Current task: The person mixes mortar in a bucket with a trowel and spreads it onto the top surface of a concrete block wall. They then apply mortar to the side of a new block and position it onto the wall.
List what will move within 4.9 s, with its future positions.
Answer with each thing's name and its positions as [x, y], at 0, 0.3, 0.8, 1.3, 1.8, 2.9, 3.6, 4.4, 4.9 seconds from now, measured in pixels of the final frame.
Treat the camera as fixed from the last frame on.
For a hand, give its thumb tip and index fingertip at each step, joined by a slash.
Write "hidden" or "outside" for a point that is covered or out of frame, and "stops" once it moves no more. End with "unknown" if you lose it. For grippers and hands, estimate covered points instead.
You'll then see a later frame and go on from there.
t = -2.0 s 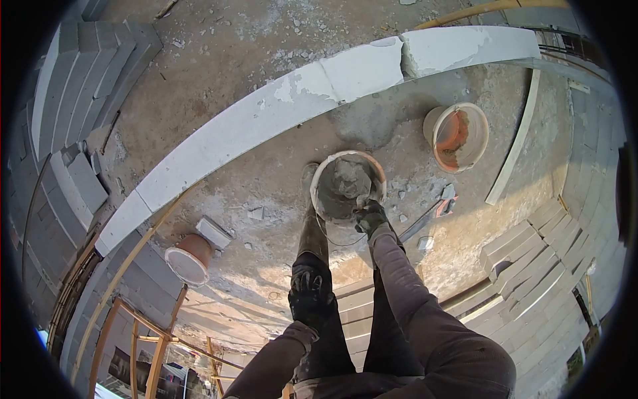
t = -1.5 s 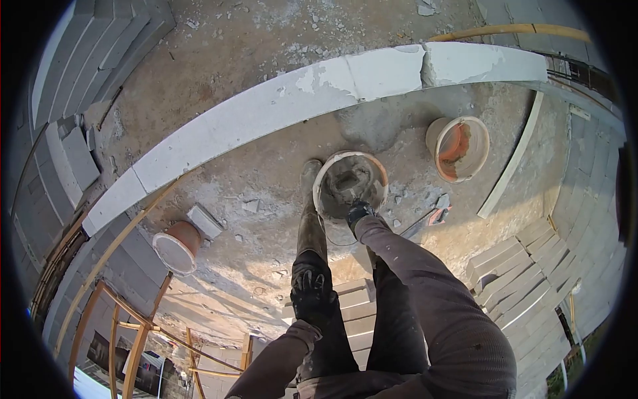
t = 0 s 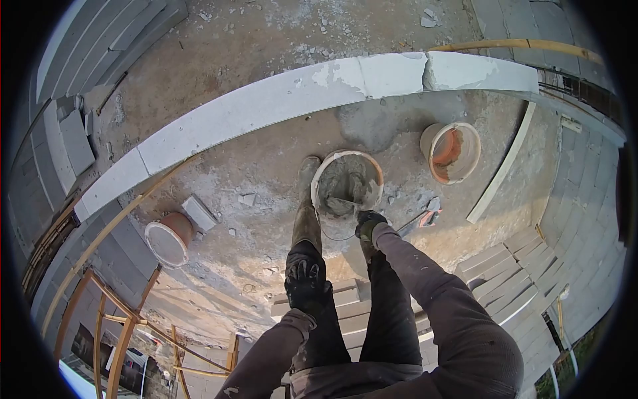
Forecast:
trowel with wooden handle: [351, 208] [347, 178] [347, 202] [359, 182] [344, 203] [354, 184] [358, 185] [358, 179] [351, 193]
right hand: [359, 225]/[362, 220] [344, 181]/[347, 178] [342, 220]/[346, 217] [355, 195]/[359, 191] [337, 201]/[336, 202] [350, 193]/[354, 186] [350, 198]/[356, 188] [354, 186]/[355, 180] [348, 202]/[350, 196]

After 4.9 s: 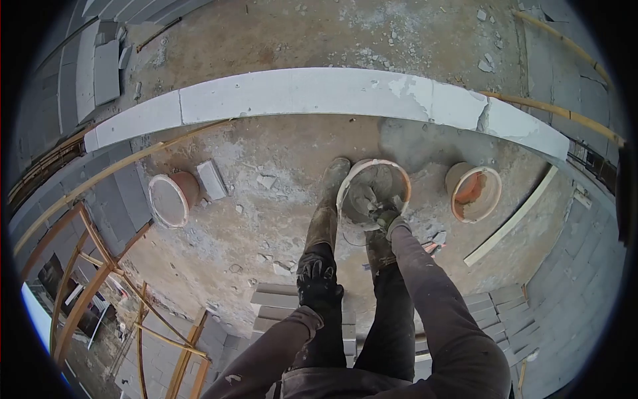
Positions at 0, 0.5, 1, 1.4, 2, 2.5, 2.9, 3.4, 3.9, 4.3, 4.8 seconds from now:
trowel with wooden handle: [373, 204] [375, 204] [378, 207] [377, 201] [385, 205] [384, 204] [382, 201] [383, 200] [387, 213] [356, 205] [374, 194]
right hand: [367, 212]/[370, 207] [368, 208]/[377, 203] [365, 219]/[373, 213] [373, 206]/[377, 200] [379, 213]/[387, 206] [372, 219]/[383, 210] [376, 211]/[380, 206] [383, 207]/[389, 200] [393, 197]/[391, 199] [355, 213]/[357, 207] [383, 203]/[386, 198]

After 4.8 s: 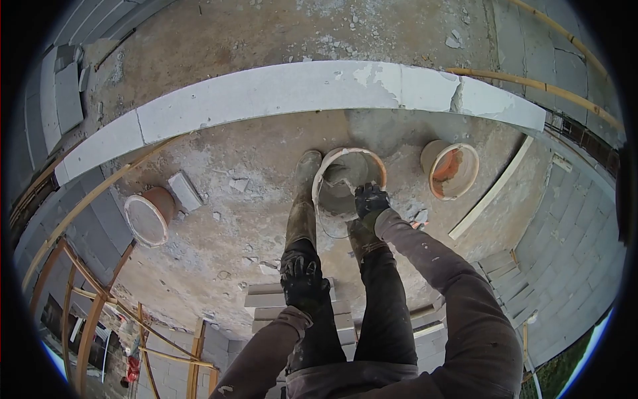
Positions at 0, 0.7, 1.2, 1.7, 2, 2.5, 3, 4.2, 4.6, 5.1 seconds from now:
orange bucket of mortar: [349, 184] [349, 184] [349, 184] [349, 184] [349, 184] [349, 184] [349, 184] [349, 184] [351, 181] [340, 201]
trowel with wooden handle: [349, 187] [335, 193] [354, 188] [361, 183] [360, 188] [361, 188] [362, 185] [358, 184] [369, 187] [354, 186]
left hand: [325, 282]/[315, 260] [324, 281]/[314, 257] [322, 280]/[316, 258] [324, 281]/[316, 258] [328, 280]/[319, 259] [330, 283]/[318, 264] [331, 284]/[319, 266] [328, 284]/[310, 271] [331, 198]/[314, 189] [349, 232]/[356, 225]
right hand: [360, 194]/[362, 189] [349, 187]/[344, 187] [349, 197]/[356, 192] [353, 190]/[357, 191] [349, 202]/[355, 195] [355, 195]/[359, 188] [353, 193]/[360, 190] [353, 193]/[357, 193] [360, 204]/[366, 197] [375, 213]/[371, 207]

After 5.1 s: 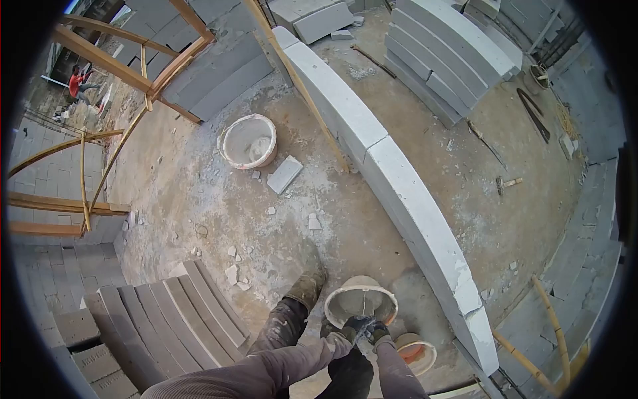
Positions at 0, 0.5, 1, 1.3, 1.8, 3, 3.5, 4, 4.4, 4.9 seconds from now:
orange bucket of mortar: [361, 304] [303, 282] [200, 221] [167, 208] [153, 161] [191, 116] [239, 101] [273, 114] stops
trowel with wooden handle: [364, 307] [342, 281] [286, 108] stops
empty orange bucket with white residue: [249, 142] [249, 142] [249, 142] [249, 142] [249, 142] [259, 225] [280, 295] [274, 283] [279, 275] [279, 275]
left hand: [369, 320]/[373, 321] [275, 293]/[290, 289] [160, 224]/[175, 226] [133, 200]/[147, 204] [121, 164]/[131, 164] [172, 95]/[176, 100] [215, 74]/[217, 77] [240, 115]/[243, 117] [225, 121]/[230, 125] [238, 96]/[243, 97]
right hand: [367, 331]/[368, 326] [312, 296]/[321, 278] [206, 165]/[236, 134] [211, 124]/[239, 96] [213, 137]/[223, 121] [251, 233]/[260, 233] [267, 297]/[268, 294] [244, 238]/[261, 242] [275, 98]/[280, 95] [249, 105]/[258, 101]

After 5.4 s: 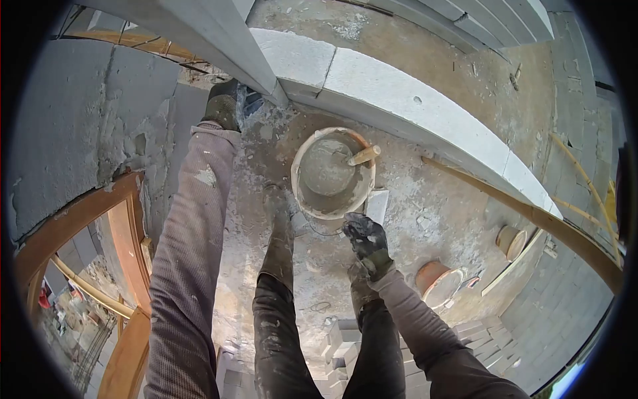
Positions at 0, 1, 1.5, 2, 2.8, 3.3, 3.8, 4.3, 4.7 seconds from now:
left hand: [239, 68]/[250, 76] [220, 82]/[237, 77] [203, 55]/[213, 51] [252, 22]/[259, 20] [144, 63]/[160, 53] [211, 108]/[235, 93] [291, 93]/[300, 78] [262, 92]/[272, 70] [177, 3]/outside
right hand: [354, 225]/[351, 214] [285, 102]/[282, 92] [281, 106]/[285, 91] [329, 101]/[313, 94] [303, 219]/[304, 202] [344, 247]/[338, 230] [317, 123]/[313, 83] [339, 3]/outside outside

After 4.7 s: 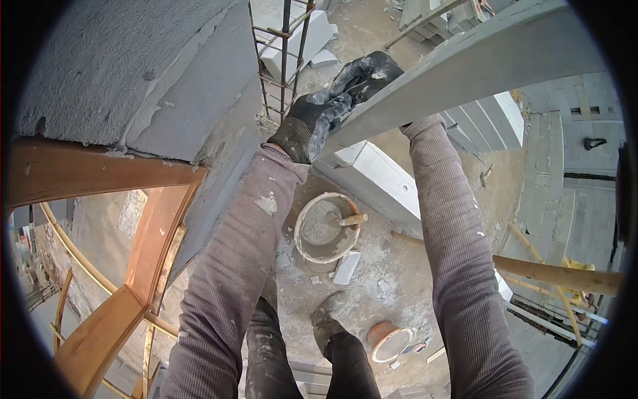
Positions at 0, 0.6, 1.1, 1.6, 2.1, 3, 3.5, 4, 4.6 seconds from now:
trowel with wooden handle: [348, 221] [348, 221] [348, 221] [348, 221] [348, 221] [348, 221] [341, 220] [332, 231] [335, 242]
left hand: [340, 100]/[343, 93] [339, 135]/[340, 121] [337, 166]/[339, 149] [346, 138]/[328, 89] [349, 140]/[344, 113] [371, 138]/[345, 118] [286, 253]/[274, 240] [302, 264]/[304, 259] [296, 264]/[297, 259]
right hand: [360, 84]/[358, 76] [405, 127]/[400, 119] [341, 146]/[343, 142] [366, 147]/[369, 144] [378, 194]/[381, 184] [356, 291]/[359, 281] [344, 220]/[347, 217] [340, 232]/[340, 230] [354, 246]/[356, 235]

